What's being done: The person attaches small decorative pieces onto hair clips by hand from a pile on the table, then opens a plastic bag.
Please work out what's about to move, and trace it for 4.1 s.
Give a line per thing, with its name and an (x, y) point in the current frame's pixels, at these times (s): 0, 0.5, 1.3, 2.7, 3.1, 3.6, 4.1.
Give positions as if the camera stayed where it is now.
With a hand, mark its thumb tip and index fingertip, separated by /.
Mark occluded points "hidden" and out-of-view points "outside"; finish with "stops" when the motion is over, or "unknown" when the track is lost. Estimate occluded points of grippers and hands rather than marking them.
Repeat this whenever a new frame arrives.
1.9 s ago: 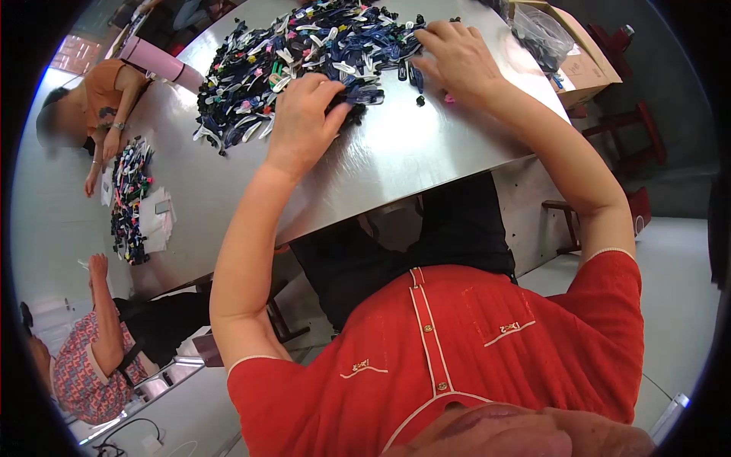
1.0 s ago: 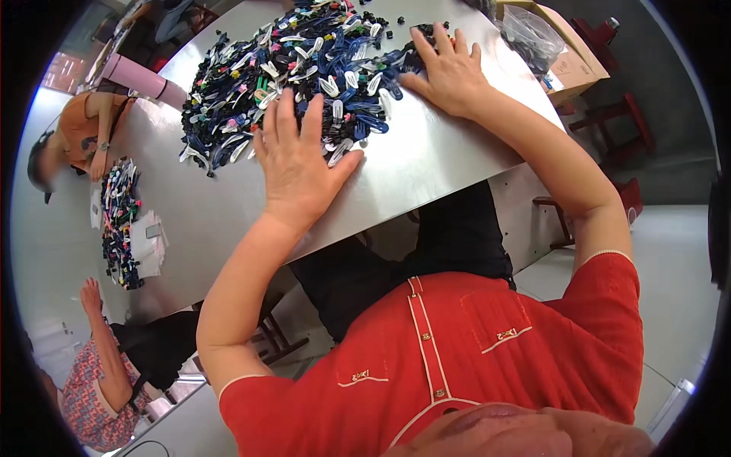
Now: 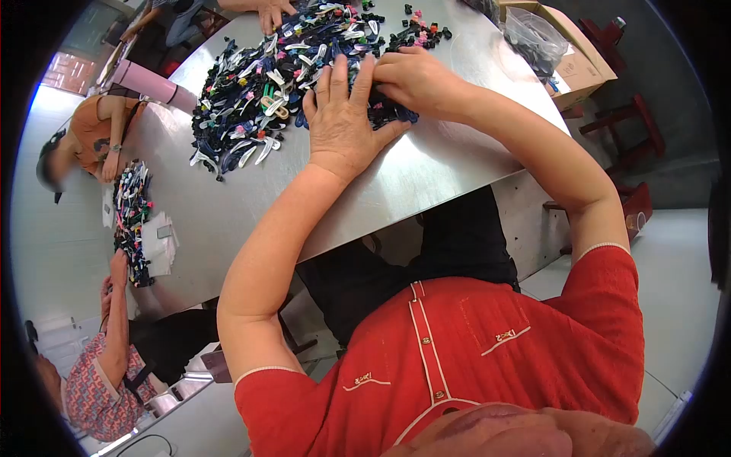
grey snap hair clip: hidden hidden hidden hidden (409, 71) (405, 85) (440, 70)
left hand: (402, 124)/(362, 56) (383, 87)/(360, 54) (411, 102)/(387, 69) (374, 75)/(367, 74) (367, 99)/(365, 84) (388, 95)/(387, 82) (382, 90)/(383, 84)
right hand: (383, 84)/(372, 79) (418, 40)/(414, 34) (431, 42)/(428, 40) (550, 19)/(553, 15) (420, 72)/(412, 59) (417, 78)/(417, 73) (448, 70)/(446, 68)

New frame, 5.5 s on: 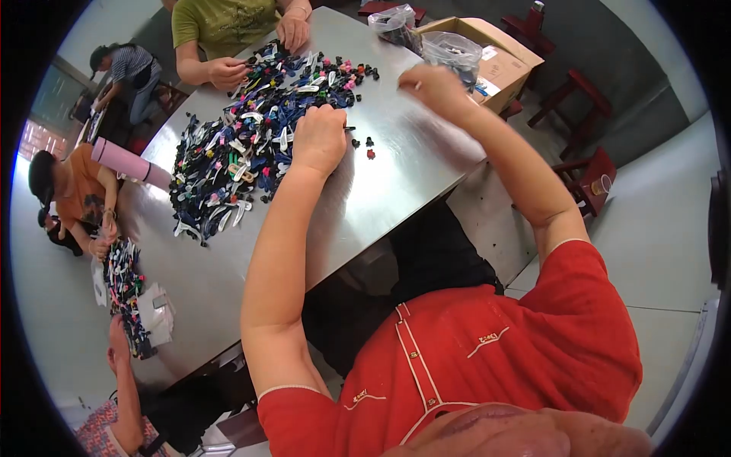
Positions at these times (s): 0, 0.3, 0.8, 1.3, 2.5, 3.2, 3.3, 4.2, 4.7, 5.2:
dark blue snap hair clip: (348, 128) (342, 128) (324, 121) (336, 132) hidden hidden hidden hidden hidden hidden
left hand: (339, 126)/(340, 128) (336, 132)/(334, 131) (314, 138)/(316, 126) (336, 137)/(327, 118) (334, 153)/(313, 141) (343, 113)/(333, 95) (339, 115)/(331, 100) (318, 165)/(311, 146) (340, 150)/(332, 138) (363, 160)/(339, 124)
right hand: (405, 91)/(400, 81) (425, 43)/(422, 36) (340, 113)/(335, 113) (341, 131)/(333, 132) (351, 107)/(346, 98) (358, 91)/(357, 89) (359, 88)/(358, 87) (463, 33)/(464, 33) (371, 92)/(371, 86) (364, 120)/(356, 111)

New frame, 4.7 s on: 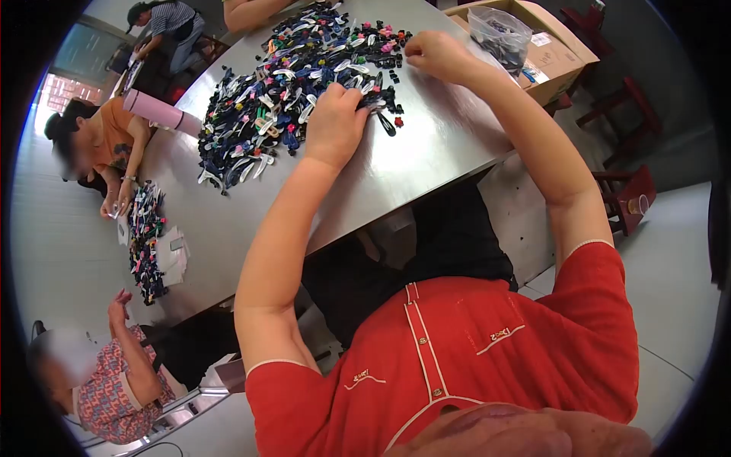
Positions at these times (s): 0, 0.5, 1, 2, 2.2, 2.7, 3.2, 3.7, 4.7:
grey snap hair clip: hidden hidden hidden (379, 102) (377, 93) (369, 69) (410, 87) hidden hidden
left hand: (367, 114)/(360, 102) (388, 127)/(368, 87) (401, 121)/(378, 66) (372, 109)/(368, 100) (370, 96)/(372, 95) (368, 69)/(367, 74) (372, 126)/(350, 92) (353, 131)/(337, 109) (376, 126)/(336, 98)
right hand: (409, 59)/(410, 54) (397, 87)/(390, 76) (392, 81)/(386, 74) (387, 81)/(383, 75) (386, 73)/(385, 68) (379, 53)/(374, 50) (419, 75)/(417, 72) (497, 14)/(498, 11) (386, 64)/(380, 57)

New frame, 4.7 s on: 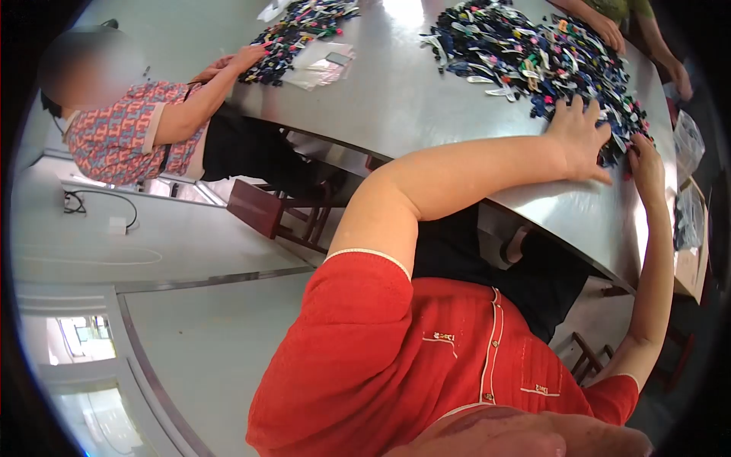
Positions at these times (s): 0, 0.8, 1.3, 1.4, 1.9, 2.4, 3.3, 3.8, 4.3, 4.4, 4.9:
pale grey snap hair clip: hidden (636, 179) (637, 169) (632, 164) (634, 165) (636, 166) hidden hidden hidden hidden hidden
left hand: (606, 178)/(602, 130) (610, 161)/(618, 151) (603, 152)/(602, 143) (613, 172)/(613, 162) (606, 170)/(606, 166) (590, 139)/(589, 126) (595, 157)/(602, 149) (607, 163)/(614, 159) (604, 158)/(616, 149) (604, 162)/(611, 145) (604, 160)/(601, 150)
right hand: (634, 147)/(635, 139) (643, 175)/(640, 169) (643, 173)/(643, 168) (638, 164)/(638, 158) (626, 162)/(626, 159) (645, 175)/(647, 173) (616, 163)/(618, 153) (631, 163)/(633, 153) (640, 163)/(641, 153) (636, 163)/(634, 152) (620, 168)/(617, 154)

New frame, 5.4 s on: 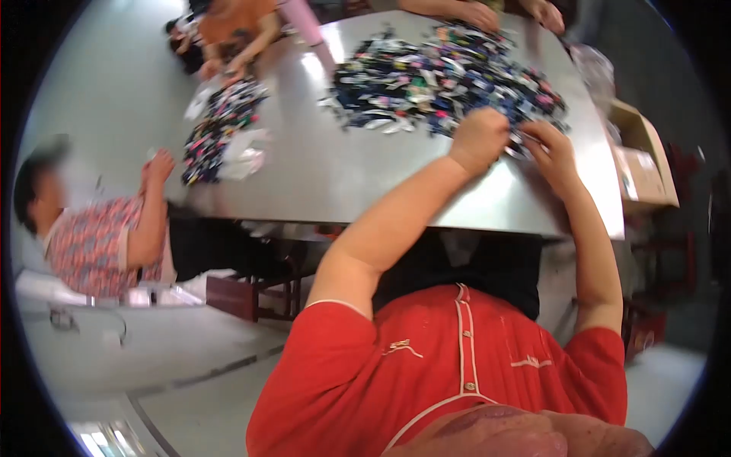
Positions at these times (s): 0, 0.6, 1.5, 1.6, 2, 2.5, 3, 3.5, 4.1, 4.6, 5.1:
clear plastic bag of dark hair clips: (630, 144) (630, 144) (630, 144) (630, 144) (626, 134) (627, 135) (622, 130) stops
left hand: (510, 137)/(502, 131) (513, 146)/(499, 107) (493, 127)/(486, 116) stops
right hand: (527, 140)/(522, 129) (571, 127)/(567, 116) (634, 135)/(631, 131) (625, 139)/(622, 134) (618, 146)/(617, 142) (629, 147)/(629, 146) (619, 139)/(621, 138) (615, 130)/(613, 129) (615, 138)/(618, 137) (622, 132)/(623, 134) (634, 128)/(630, 130)

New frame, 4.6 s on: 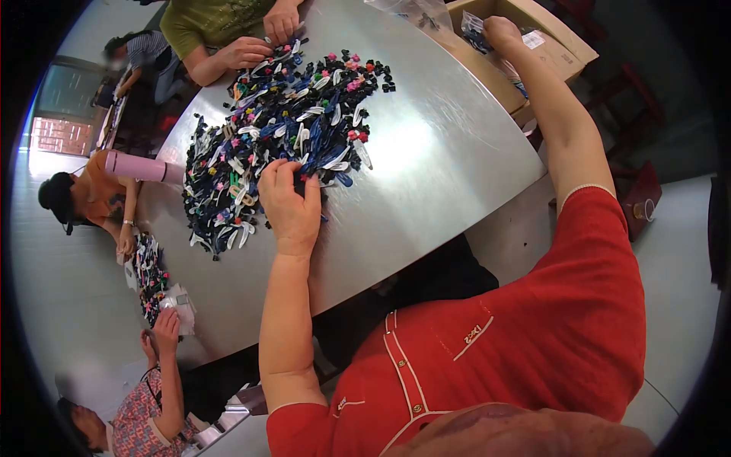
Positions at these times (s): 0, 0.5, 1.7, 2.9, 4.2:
right hand: (485, 29)/(488, 30) (496, 15)/(493, 20) (488, 23)/(489, 23) (477, 27)/(482, 25) (472, 17)/(476, 17)

